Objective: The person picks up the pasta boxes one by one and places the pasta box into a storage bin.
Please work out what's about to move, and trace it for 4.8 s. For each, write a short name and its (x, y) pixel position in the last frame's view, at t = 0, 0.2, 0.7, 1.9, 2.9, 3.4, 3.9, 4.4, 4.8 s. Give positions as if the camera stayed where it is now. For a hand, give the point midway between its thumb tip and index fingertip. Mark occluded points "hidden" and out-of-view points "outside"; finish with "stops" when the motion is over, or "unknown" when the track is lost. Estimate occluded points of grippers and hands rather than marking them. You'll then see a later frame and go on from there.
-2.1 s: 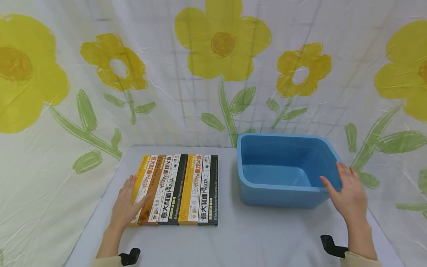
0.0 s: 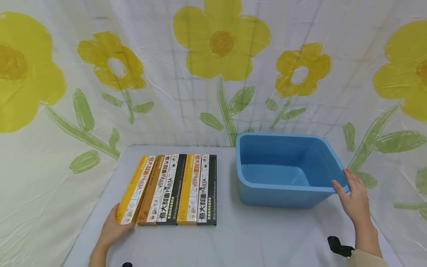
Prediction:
yellow pasta box: (137, 188) (137, 187) (136, 187) (143, 174) (190, 161) (221, 157) (240, 159) (263, 162) (274, 163)
left hand: (123, 213) (122, 213) (123, 212) (129, 199) (169, 184) (194, 174) (213, 169) (232, 164) (247, 162)

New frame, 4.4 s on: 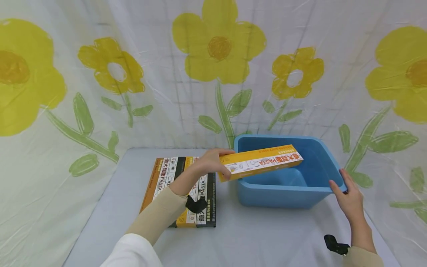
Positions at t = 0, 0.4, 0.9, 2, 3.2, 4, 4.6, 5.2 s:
yellow pasta box: (260, 162) (271, 163) (277, 168) (283, 180) (280, 181) (277, 184) stops
left hand: (231, 165) (245, 163) (255, 166) (270, 176) (259, 175) (260, 166) (224, 184) (187, 203)

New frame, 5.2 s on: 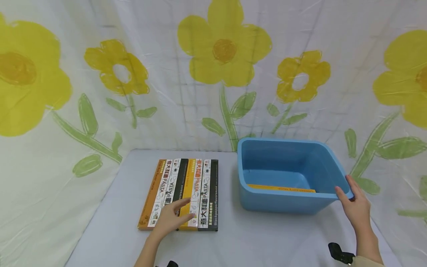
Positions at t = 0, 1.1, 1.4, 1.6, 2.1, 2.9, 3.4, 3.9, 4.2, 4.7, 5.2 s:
brown pasta box: (155, 193) (156, 192) (156, 192) (156, 192) (154, 196) (154, 195) (152, 195) (150, 189) (152, 184) (171, 172) (181, 164)
left hand: (190, 206) (148, 220) unknown

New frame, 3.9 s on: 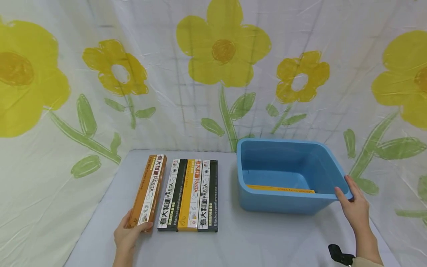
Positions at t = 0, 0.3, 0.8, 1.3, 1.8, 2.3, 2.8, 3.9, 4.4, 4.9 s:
brown pasta box: (149, 190) (151, 184) (171, 173) (180, 164) (194, 159) (210, 159) (224, 159) (264, 158) (270, 159) (274, 163)
left hand: (137, 218) (138, 212) (155, 200) (164, 190) (174, 184) (188, 179) (200, 174) (235, 162) (245, 156) (254, 159)

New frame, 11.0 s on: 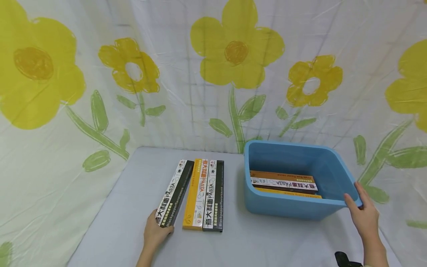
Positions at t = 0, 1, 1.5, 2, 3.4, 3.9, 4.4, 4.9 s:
black and white pasta box: (175, 193) (173, 193) (172, 194) (174, 188) (233, 169) (254, 163) (271, 170) (286, 174)
left hand: (162, 219) (160, 217) (160, 218) (161, 212) (205, 186) (224, 174) (241, 171) (262, 172)

